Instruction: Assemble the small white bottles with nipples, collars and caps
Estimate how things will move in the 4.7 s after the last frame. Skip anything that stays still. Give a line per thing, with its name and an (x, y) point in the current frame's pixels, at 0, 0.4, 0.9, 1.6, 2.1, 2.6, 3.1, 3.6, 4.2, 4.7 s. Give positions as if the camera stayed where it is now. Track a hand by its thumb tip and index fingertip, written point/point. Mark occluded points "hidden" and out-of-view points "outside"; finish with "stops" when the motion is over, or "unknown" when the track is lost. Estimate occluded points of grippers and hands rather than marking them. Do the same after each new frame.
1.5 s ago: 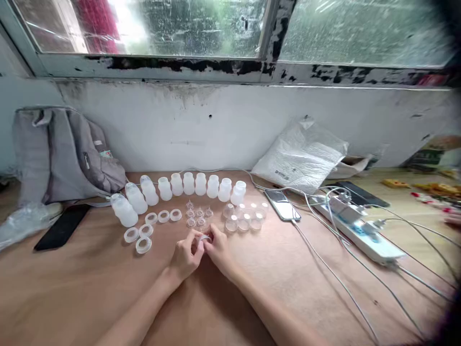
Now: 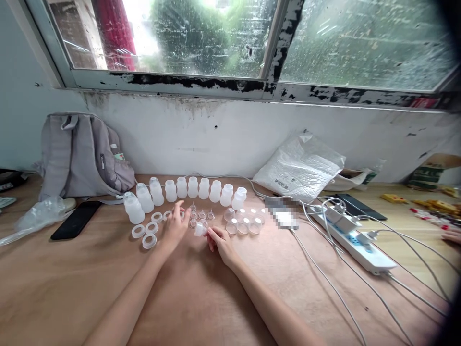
small white bottle: (171, 190) (171, 190) (186, 227) (198, 230) (201, 234) (202, 236) (202, 239) (202, 240) (205, 248) (212, 242)
white collar ring: (200, 230) (201, 229) (204, 227) (213, 224) (211, 228) (213, 230) (213, 234) (213, 234) (218, 233) (221, 229)
clear silicone nipple: (205, 231) (207, 230) (210, 229) (218, 224) (217, 226) (219, 228) (219, 232) (221, 231) (222, 229) (225, 225)
left hand: (189, 211)/(185, 202) (174, 187)/(173, 184) (182, 220)/(184, 219) (199, 238)/(198, 217) (197, 244)/(204, 225) (198, 245)/(205, 227) (198, 248)/(207, 228) (205, 246)/(208, 228) (207, 241)/(216, 249) (215, 253)/(217, 235)
right hand: (210, 227)/(207, 236) (211, 228)/(206, 236) (214, 227)/(211, 231) (223, 222)/(221, 221) (222, 223)/(219, 223) (221, 222)/(222, 229) (220, 224)/(223, 228) (213, 227)/(217, 233) (219, 229)/(210, 223) (216, 227)/(215, 228)

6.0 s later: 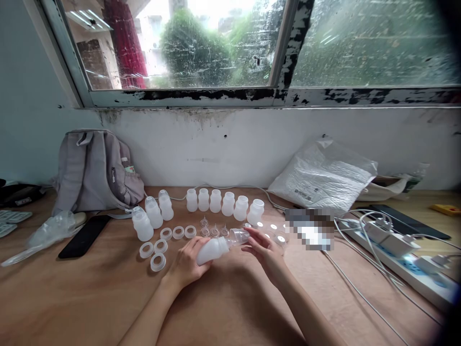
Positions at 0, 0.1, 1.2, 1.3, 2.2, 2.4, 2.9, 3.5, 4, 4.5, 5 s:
small white bottle: (211, 251) (210, 249) (218, 272) (218, 273) (219, 252) (213, 241) (216, 250) (217, 254) (178, 199) (179, 204) (181, 206)
white collar ring: (224, 244) (223, 242) (236, 269) (236, 272) (232, 242) (218, 227) (214, 238) (219, 239) (177, 190) stops
clear silicone nipple: (230, 242) (230, 240) (244, 269) (244, 273) (237, 237) (221, 220) (213, 233) (219, 233) hidden hidden hidden
clear bottle cap: (239, 236) (237, 237) (246, 269) (245, 273) (238, 236) (221, 218) (214, 232) (220, 232) (176, 183) (177, 189) (177, 189)
left hand: (208, 260)/(212, 240) (208, 260)/(211, 240) (216, 285)/(225, 259) (217, 289)/(226, 264) (220, 263)/(216, 240) (210, 251)/(208, 231) (221, 263)/(216, 250) (222, 241)/(218, 230) (181, 189)/(177, 182) (181, 193)/(177, 186) (185, 197)/(184, 186)
right hand: (250, 237)/(246, 229) (247, 240)/(244, 230) (241, 240)/(231, 252) (235, 247)/(227, 259) (248, 234)/(236, 239) (234, 244)/(225, 242) (223, 259)/(219, 246) (229, 266)/(222, 249) (227, 263)/(222, 249) (227, 261)/(220, 248) (230, 254)/(221, 242)

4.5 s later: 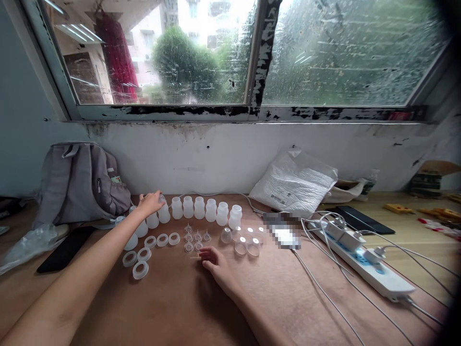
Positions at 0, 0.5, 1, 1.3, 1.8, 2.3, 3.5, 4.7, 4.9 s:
white collar ring: (140, 270) (140, 270) (144, 267) (159, 268) (199, 249) (198, 254) (207, 264) (196, 260) (197, 259)
clear silicone nipple: (198, 246) (198, 246) (206, 249) (210, 252) (211, 255) (203, 260) (209, 262) (201, 261) (203, 261)
left hand: (165, 201)/(162, 195) (168, 205)/(168, 194) (146, 268)/(141, 266) (161, 272)/(159, 274) (195, 243)/(197, 245) (194, 249)/(198, 248) (206, 274)/(211, 258) (198, 261)/(198, 253) (201, 262)/(199, 255)
right hand: (205, 264)/(200, 252) (210, 257)/(202, 247) (207, 257)/(202, 250) (211, 255)/(208, 251) (212, 255)/(210, 253) (207, 260)/(206, 261) (211, 265)/(213, 262) (204, 257)/(205, 266) (205, 253)/(205, 264)

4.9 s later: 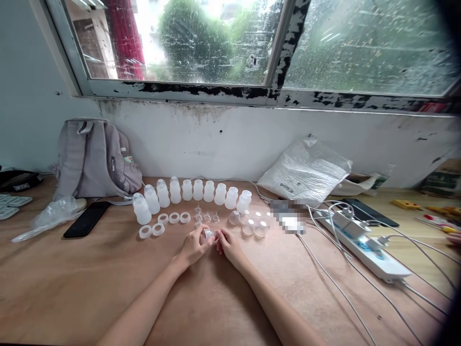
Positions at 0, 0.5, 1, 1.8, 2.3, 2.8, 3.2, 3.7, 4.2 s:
small white bottle: (187, 190) (187, 190) (188, 191) (192, 230) (200, 236) (199, 238) (199, 241) (201, 243) (205, 250)
white collar ring: (209, 235) (223, 222) (222, 222) (216, 222) (214, 231) (212, 233) (214, 236) stops
clear silicone nipple: (214, 237) (228, 226) (228, 225) (221, 226) (220, 230) (218, 231) (220, 235) (220, 229) (221, 229)
left hand: (213, 238)/(211, 232) (195, 206)/(189, 191) (193, 191)/(192, 189) (199, 235)/(192, 219) (200, 243)/(202, 226) (201, 245)/(203, 229) (201, 248)/(204, 230) (205, 241)/(207, 235) (207, 237)/(216, 244)
right hand: (216, 231)/(216, 240) (230, 223)/(230, 229) (230, 223)/(229, 229) (225, 225)/(224, 225) (224, 228)/(223, 228) (222, 229)/(221, 230) (223, 229)/(224, 238) (222, 233)/(218, 221) (220, 232)/(216, 231)

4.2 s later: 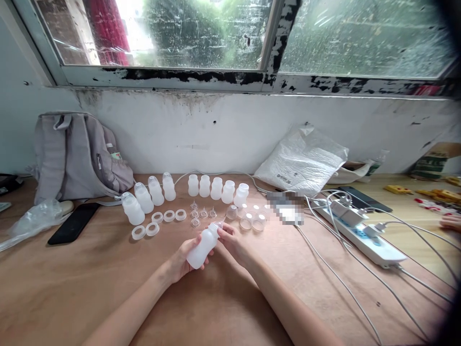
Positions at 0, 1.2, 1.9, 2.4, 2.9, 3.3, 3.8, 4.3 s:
small white bottle: (202, 249) (209, 262) (206, 246) (200, 238) (201, 241) stops
white collar ring: (213, 232) (220, 240) (213, 231) (207, 226) (213, 232) (214, 233) stops
clear silicone nipple: (218, 226) hidden (217, 224) (211, 220) (219, 228) (220, 229) (222, 231) (222, 232)
clear bottle cap: (246, 223) (246, 223) (246, 223) (232, 227) (228, 218) (221, 228) (222, 231) (223, 233)
left hand: (204, 236)/(213, 241) (213, 253)/(221, 262) (215, 253)/(212, 244) (209, 246)/(200, 229) (207, 249)/(205, 233) (208, 250)/(205, 232) stops
right hand: (217, 230)/(212, 228) (217, 234)/(214, 235) (228, 218)/(224, 216) (232, 222)/(230, 218) (236, 214)/(233, 211) (227, 221)/(224, 218) (225, 221)/(226, 225) (223, 224)/(227, 228)

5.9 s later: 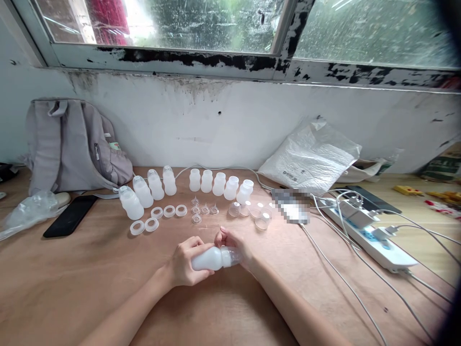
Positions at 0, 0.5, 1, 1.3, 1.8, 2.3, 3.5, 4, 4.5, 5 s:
small white bottle: (207, 259) (207, 244) (203, 233) (203, 232) (194, 201) (181, 181) stops
white collar ring: (225, 257) (221, 234) (204, 224) (203, 222) (193, 189) (180, 173) stops
clear silicone nipple: (233, 257) (228, 232) (205, 218) (203, 215) hidden hidden (180, 167) stops
clear bottle cap: (235, 257) (229, 231) (205, 218) (203, 215) (192, 181) hidden (180, 166) stops
white collar ring: (181, 210) (181, 210) (181, 210) (181, 210) (181, 210) (181, 210) (181, 210) (182, 227) (187, 227) (200, 237)
clear silicone nipple: (196, 218) (196, 218) (196, 218) (196, 218) (196, 218) (196, 218) (196, 218) (196, 220) (203, 235) (207, 232)
left hand: (209, 272)/(216, 244) (208, 253)/(208, 227) (208, 240)/(207, 226) (207, 240)/(194, 211) (199, 184)/(195, 179) (186, 168)/(182, 164) (184, 229)/(185, 215) (186, 229)/(184, 226) (190, 231)/(190, 225) (202, 244)/(204, 229)
right hand: (223, 226)/(221, 246) (226, 220)/(218, 229) (207, 241)/(204, 221) (223, 224)/(218, 218) (225, 221)/(220, 222) (220, 224)/(217, 228) (217, 227)/(215, 229) (199, 223)/(197, 218) (208, 235)/(207, 233) (213, 234)/(206, 230)

